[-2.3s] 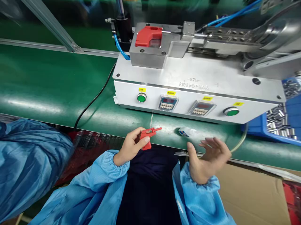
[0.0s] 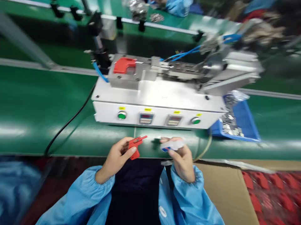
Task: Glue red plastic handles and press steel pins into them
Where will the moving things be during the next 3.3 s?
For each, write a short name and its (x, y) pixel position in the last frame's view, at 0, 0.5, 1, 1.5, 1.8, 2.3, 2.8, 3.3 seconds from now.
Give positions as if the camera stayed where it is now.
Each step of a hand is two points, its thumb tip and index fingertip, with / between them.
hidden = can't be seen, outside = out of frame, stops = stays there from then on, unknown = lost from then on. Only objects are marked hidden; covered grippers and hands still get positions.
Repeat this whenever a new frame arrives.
red plastic handle: (124, 64) (124, 64) (124, 64) (124, 64) (124, 64) (124, 64) (122, 39) (157, 95)
red plastic handle: (135, 146) (134, 146) (136, 145) (138, 140) (138, 140) (135, 139) (133, 137) (132, 137)
steel pin: hidden hidden hidden (163, 58) (144, 55) (139, 53) hidden hidden
left hand: (136, 146)/(136, 143) (136, 146)/(135, 142) (138, 144)/(139, 141) (140, 140)/(141, 138) (139, 140)/(140, 137) (136, 140)/(138, 134) (134, 138)/(135, 131) (133, 138)/(138, 129)
right hand: (168, 146)/(168, 141) (218, 135)/(212, 132) (236, 99)/(247, 113) (169, 57)/(165, 63) (146, 54)/(145, 59) (143, 57)/(137, 57) (131, 39)/(130, 40) (165, 90)/(163, 90)

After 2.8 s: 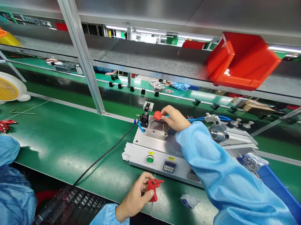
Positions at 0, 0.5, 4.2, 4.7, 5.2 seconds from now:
red plastic handle: (158, 116) (178, 151) hidden hidden hidden
red plastic handle: (152, 188) (152, 188) hidden hidden (154, 127)
right hand: (162, 115)/(161, 115) (183, 148)/(182, 148) outside outside outside

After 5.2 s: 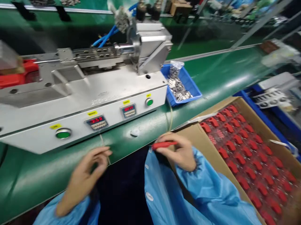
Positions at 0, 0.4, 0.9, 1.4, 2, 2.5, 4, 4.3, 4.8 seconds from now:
red plastic handle: (164, 145) (112, 151) (107, 147) (107, 148) (108, 148) (108, 148) (109, 149) (105, 148) (108, 147)
right hand: (159, 146)/(160, 141) (132, 136)/(134, 128) (129, 138)/(130, 133) (127, 136)/(132, 132) (128, 135)/(132, 132) (128, 135)/(132, 132) (134, 134)/(134, 130) (140, 139)/(138, 127) (175, 80)/(177, 79)

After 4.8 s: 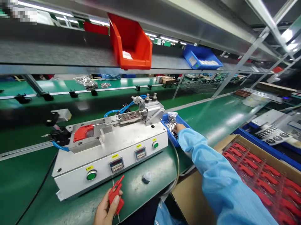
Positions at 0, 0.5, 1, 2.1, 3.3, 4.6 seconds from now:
red plastic handle: (83, 132) (83, 132) (83, 132) (83, 132) (92, 128) (124, 131)
red plastic handle: (115, 194) (119, 193) (116, 190) (116, 184) (111, 186) (89, 120)
steel pin: hidden (176, 123) (137, 131) (97, 118) hidden hidden
left hand: (117, 193)/(120, 192) (119, 189)/(123, 185) (115, 188)/(122, 187) (117, 186)/(119, 185) (106, 183)/(113, 178) (79, 121)/(82, 127)
right hand: (169, 127)/(171, 126) (173, 117)/(179, 119) (136, 131)/(139, 127) (97, 118)/(96, 119) (99, 124)/(101, 124) (150, 143)/(150, 137)

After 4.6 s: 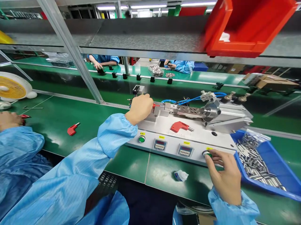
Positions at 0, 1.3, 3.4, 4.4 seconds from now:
red plastic handle: (154, 105) (146, 110) stops
left hand: (149, 104)/(147, 109) (140, 142)/(144, 141) (134, 176)/(135, 175) (145, 172)/(145, 174)
right hand: (205, 156)/(205, 150) (204, 159)/(202, 167) (200, 167)/(197, 174) outside

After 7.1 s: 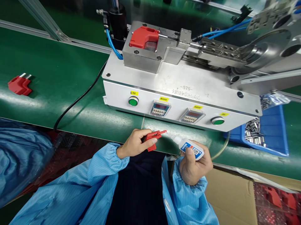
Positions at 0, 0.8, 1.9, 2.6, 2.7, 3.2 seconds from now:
white glue bottle: (191, 149) (191, 148) (183, 144) stops
red plastic handle: (152, 139) (153, 139) (147, 141) (153, 138) (150, 137) (150, 133)
steel pin: hidden hidden hidden outside (242, 110) (166, 24)
left hand: (159, 138)/(149, 143) (158, 138)/(149, 143) (153, 140)/(150, 141) (156, 136)/(146, 141) (155, 135)/(146, 139) (153, 134)/(143, 137)
right hand: (187, 145)/(186, 142) (187, 145)/(186, 142) (262, 139)/(261, 136) outside (259, 107)/(248, 102) (169, 24)/(165, 27)

